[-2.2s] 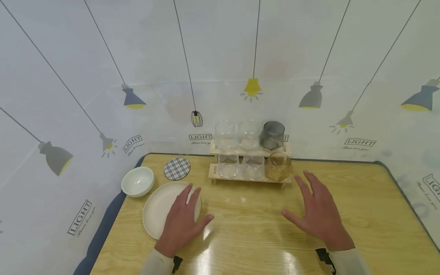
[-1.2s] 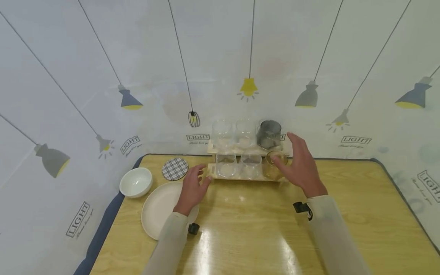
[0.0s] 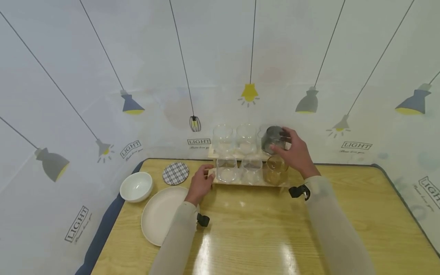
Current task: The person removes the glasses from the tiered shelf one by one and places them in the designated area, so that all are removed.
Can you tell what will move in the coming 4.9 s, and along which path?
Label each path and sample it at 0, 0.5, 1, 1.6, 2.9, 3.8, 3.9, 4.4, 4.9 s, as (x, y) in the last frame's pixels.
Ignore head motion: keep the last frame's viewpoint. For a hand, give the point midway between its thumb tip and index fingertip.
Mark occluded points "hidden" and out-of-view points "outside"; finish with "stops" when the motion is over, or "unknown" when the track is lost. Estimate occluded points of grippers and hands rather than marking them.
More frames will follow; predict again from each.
smoky gray faceted glass: (274, 141) (290, 142) (302, 156) (312, 174) (314, 184) stops
right hand: (275, 136) (292, 138) (305, 152) (313, 169) (315, 170) (282, 139) (275, 136) (250, 132) (245, 134)

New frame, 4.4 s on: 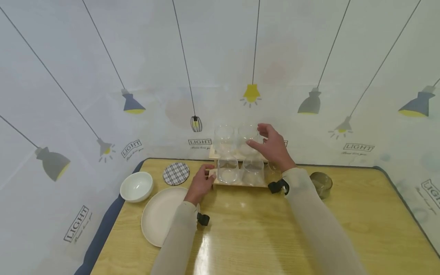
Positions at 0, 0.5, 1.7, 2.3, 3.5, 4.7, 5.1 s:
clear faceted glass: (248, 138) (249, 139) (301, 143) (334, 162) (347, 190) stops
right hand: (252, 133) (246, 135) (299, 137) (332, 155) (345, 181) (333, 161) (307, 151)

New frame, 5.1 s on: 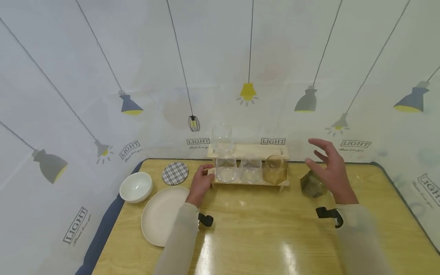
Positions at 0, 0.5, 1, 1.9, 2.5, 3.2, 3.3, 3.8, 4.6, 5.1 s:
clear faceted glass: (222, 138) (222, 138) (222, 138) (227, 137) (271, 130) (325, 148) (333, 152) (372, 164) (377, 193) (377, 193)
right hand: (304, 148) (261, 134) (227, 133) (227, 133) (269, 128) (322, 144) (329, 148) (372, 158) (374, 184) (376, 185)

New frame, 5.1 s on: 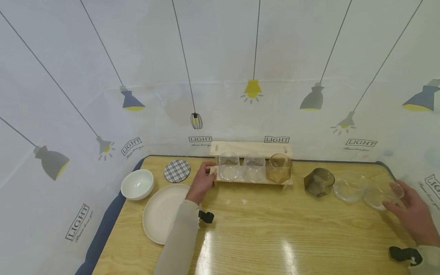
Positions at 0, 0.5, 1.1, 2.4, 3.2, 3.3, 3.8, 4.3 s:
amber faceted glass: (278, 169) (278, 169) (278, 169) (280, 168) (287, 176) (290, 178) (310, 199) (322, 209)
right hand: (381, 185) (394, 181) (360, 169) (278, 164) (285, 172) (288, 175) (308, 192) (319, 203)

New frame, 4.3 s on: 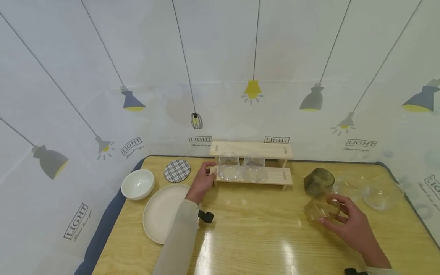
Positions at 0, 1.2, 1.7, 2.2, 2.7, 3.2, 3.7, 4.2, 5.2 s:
clear faceted glass: (254, 168) (254, 168) (254, 168) (254, 168) (254, 167) (257, 169) (280, 174) (322, 185) (373, 210)
right hand: (319, 203) (324, 194) (295, 177) (268, 167) (254, 164) (256, 168) (278, 172) (319, 183) (364, 207)

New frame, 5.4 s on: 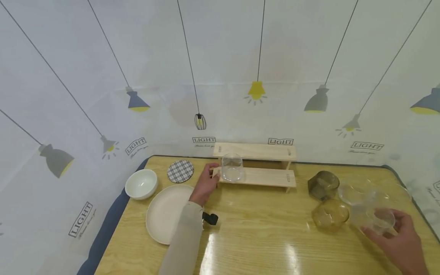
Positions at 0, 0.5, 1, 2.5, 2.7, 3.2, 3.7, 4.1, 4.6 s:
clear faceted glass: (232, 168) (232, 168) (232, 168) (232, 168) (232, 168) (232, 167) (242, 171) (259, 172) (298, 179)
right hand: (364, 213) (360, 211) (368, 200) (248, 163) (239, 161) (232, 163) (241, 166) (259, 167) (298, 176)

